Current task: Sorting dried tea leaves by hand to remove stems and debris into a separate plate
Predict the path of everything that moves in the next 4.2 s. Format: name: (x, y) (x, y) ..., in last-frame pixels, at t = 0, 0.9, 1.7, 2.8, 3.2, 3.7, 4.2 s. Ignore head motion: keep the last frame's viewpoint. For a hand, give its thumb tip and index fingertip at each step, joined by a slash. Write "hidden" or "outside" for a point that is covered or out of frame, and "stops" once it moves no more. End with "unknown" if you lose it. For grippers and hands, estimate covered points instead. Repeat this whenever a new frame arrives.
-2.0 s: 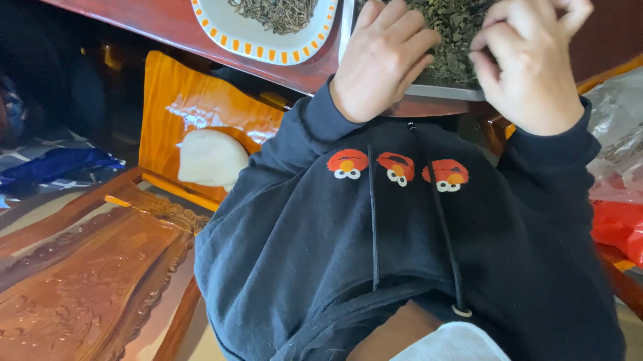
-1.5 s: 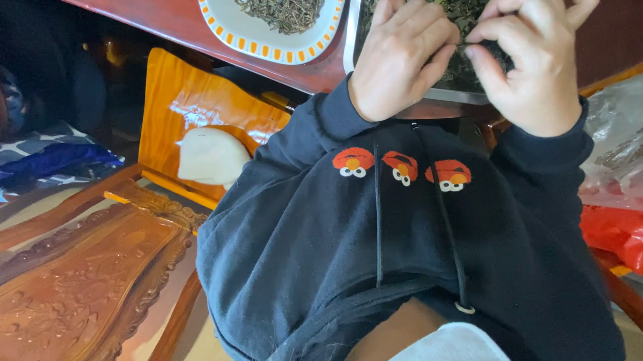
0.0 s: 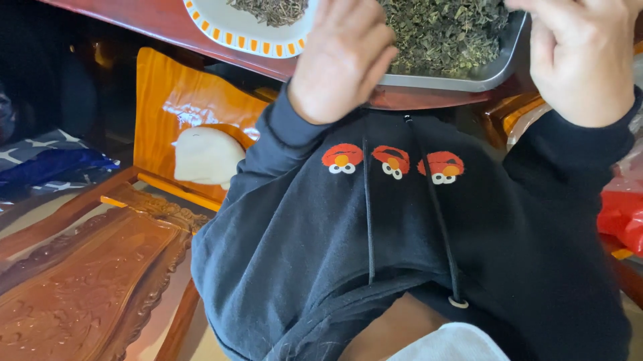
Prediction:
left hand: (398, 43)/(382, 43) (416, 56)/(398, 57) (446, 56)/(449, 36) (399, 21)/(401, 7) (452, 37)/(444, 39) unknown
right hand: (555, 2)/(524, 1) (522, 10)/(518, 22) (479, 39)/(479, 42) (488, 25)/(494, 29) (461, 40)/(466, 37) (483, 15)/(490, 15) outside/(490, 5)

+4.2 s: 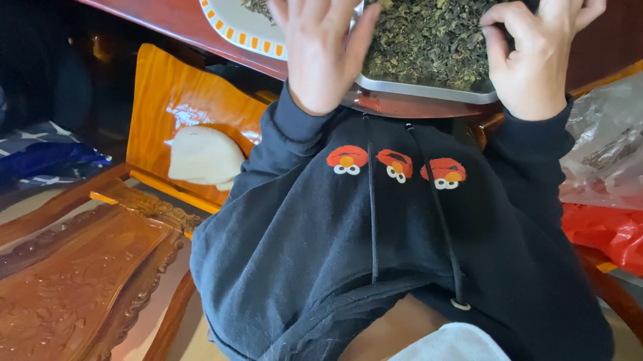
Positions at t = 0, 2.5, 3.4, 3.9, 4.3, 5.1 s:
right hand: (504, 12)/(495, 24) (487, 14)/(487, 24) (481, 5)/(485, 3) outside/(502, 7) (465, 43)/(462, 46) (466, 48)/(459, 20)

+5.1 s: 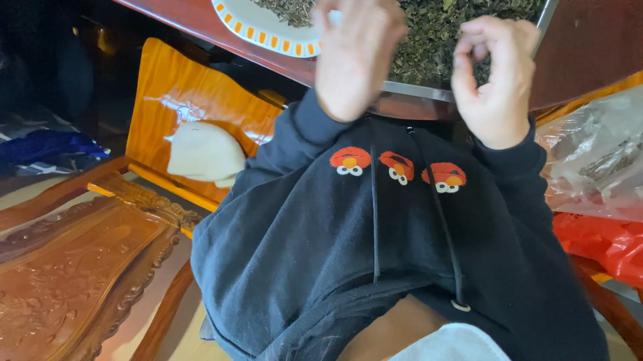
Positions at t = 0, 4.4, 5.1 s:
left hand: (385, 24)/(395, 16) (433, 41)/(430, 42) outside

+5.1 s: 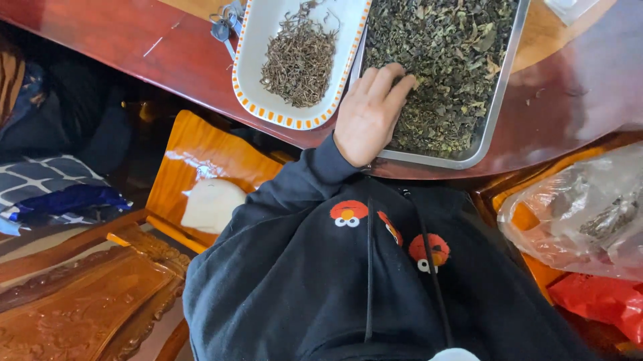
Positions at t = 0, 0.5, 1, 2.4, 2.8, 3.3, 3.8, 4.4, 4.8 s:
left hand: (401, 93)/(412, 75) (393, 108)/(401, 93) (397, 122)/(395, 116) (207, 158)/(212, 145) (174, 158)/(149, 156) (377, 141)/(380, 101) (386, 107)/(389, 103) (370, 104)/(379, 90) (383, 108)/(388, 97)

